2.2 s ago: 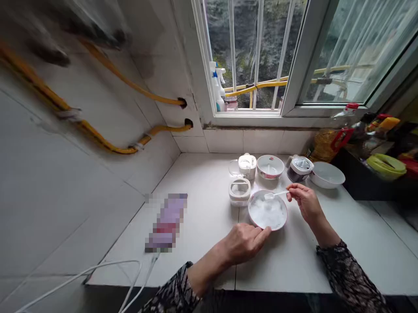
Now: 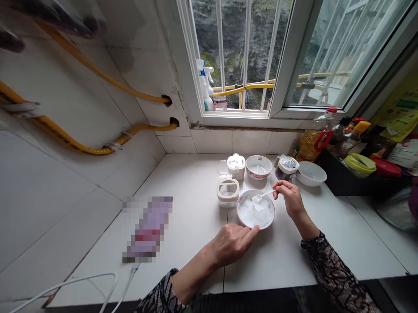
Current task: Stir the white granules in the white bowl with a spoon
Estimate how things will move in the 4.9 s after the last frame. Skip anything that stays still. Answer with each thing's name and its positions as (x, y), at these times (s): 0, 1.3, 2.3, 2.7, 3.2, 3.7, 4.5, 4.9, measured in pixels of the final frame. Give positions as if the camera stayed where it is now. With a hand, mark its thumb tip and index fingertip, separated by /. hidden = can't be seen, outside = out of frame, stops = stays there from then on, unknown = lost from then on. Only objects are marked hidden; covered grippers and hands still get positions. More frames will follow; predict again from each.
small white plastic spoon: (264, 195) (264, 198) (246, 184) (250, 188) (261, 196) (262, 192) (245, 185) (263, 196)
right hand: (276, 187)/(273, 189) (272, 193)/(269, 198) (258, 185)/(257, 184) (265, 188)/(260, 190) (270, 192)/(265, 195) (275, 186)/(273, 187) (259, 189)/(253, 190) (271, 193)/(266, 196)

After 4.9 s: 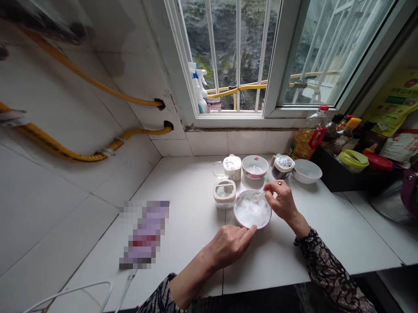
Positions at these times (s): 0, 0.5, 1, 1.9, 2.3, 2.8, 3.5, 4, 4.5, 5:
small white plastic spoon: (260, 195) (258, 193) (259, 196) (253, 188) (233, 194) (258, 198) (257, 194) (230, 194) (258, 195) (255, 195)
right hand: (267, 191)/(263, 195) (271, 187)/(268, 188) (269, 189)/(265, 191) (266, 183)/(264, 184) (246, 195)/(240, 198) (265, 193)/(261, 197) (270, 187)/(267, 188) (242, 197)/(235, 200) (267, 190)/(263, 193) (267, 188)/(264, 189)

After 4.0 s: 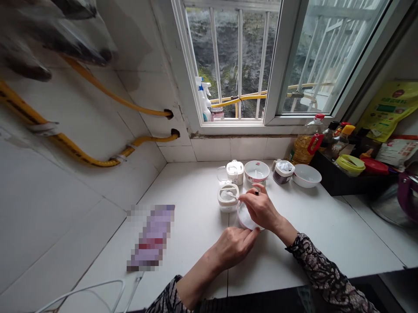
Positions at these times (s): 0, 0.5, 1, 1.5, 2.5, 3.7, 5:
small white plastic spoon: (234, 197) (260, 198) (258, 198) (251, 191) (255, 199) (236, 193) (255, 199)
right hand: (246, 200)/(239, 203) (269, 193)/(265, 196) (269, 192)/(266, 193) (264, 186)/(262, 187) (265, 194)/(260, 197) (248, 195)/(242, 197) (265, 191)/(263, 192)

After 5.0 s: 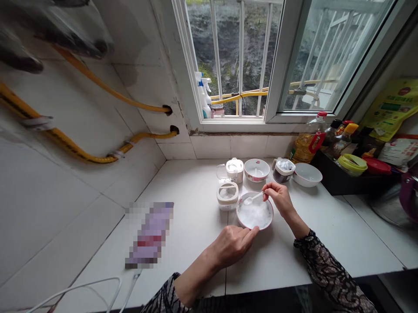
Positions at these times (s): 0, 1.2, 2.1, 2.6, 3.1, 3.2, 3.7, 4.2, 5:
small white plastic spoon: (254, 197) (259, 195) (259, 198) (257, 197) (252, 201) (251, 201) (253, 199) (252, 201) (231, 190)
right hand: (265, 190)/(263, 191) (269, 190)/(264, 195) (267, 192)/(263, 194) (269, 188)/(267, 190) (261, 196)/(257, 199) (259, 197)/(255, 200) (262, 194)/(259, 195) (263, 194)/(259, 195) (242, 191)/(237, 194)

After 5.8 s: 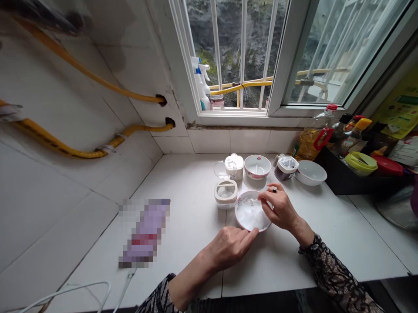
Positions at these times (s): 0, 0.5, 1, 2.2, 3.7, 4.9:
small white plastic spoon: (255, 201) (256, 197) (255, 198) (255, 200) (265, 201) (262, 201)
right hand: (264, 200)/(258, 203) (266, 197)/(262, 200) (265, 193)/(263, 196) (267, 192)/(265, 194) (277, 195)/(273, 200) (273, 193)/(271, 195)

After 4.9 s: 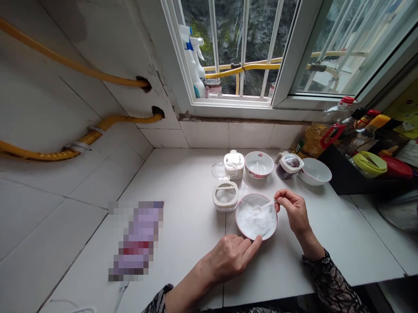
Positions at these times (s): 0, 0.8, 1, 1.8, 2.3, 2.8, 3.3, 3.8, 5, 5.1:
small white plastic spoon: (265, 206) (239, 194) (262, 200) (267, 205) (267, 206) (258, 191) (244, 193) (260, 204) (259, 196) (255, 191)
right hand: (277, 197)/(275, 200) (254, 198)/(245, 196) (276, 194)/(272, 199) (279, 197)/(276, 200) (278, 198)/(277, 200) (275, 187)/(274, 187) (262, 198)/(254, 199) (270, 199)/(266, 204) (273, 189)/(272, 190) (272, 185)/(271, 186)

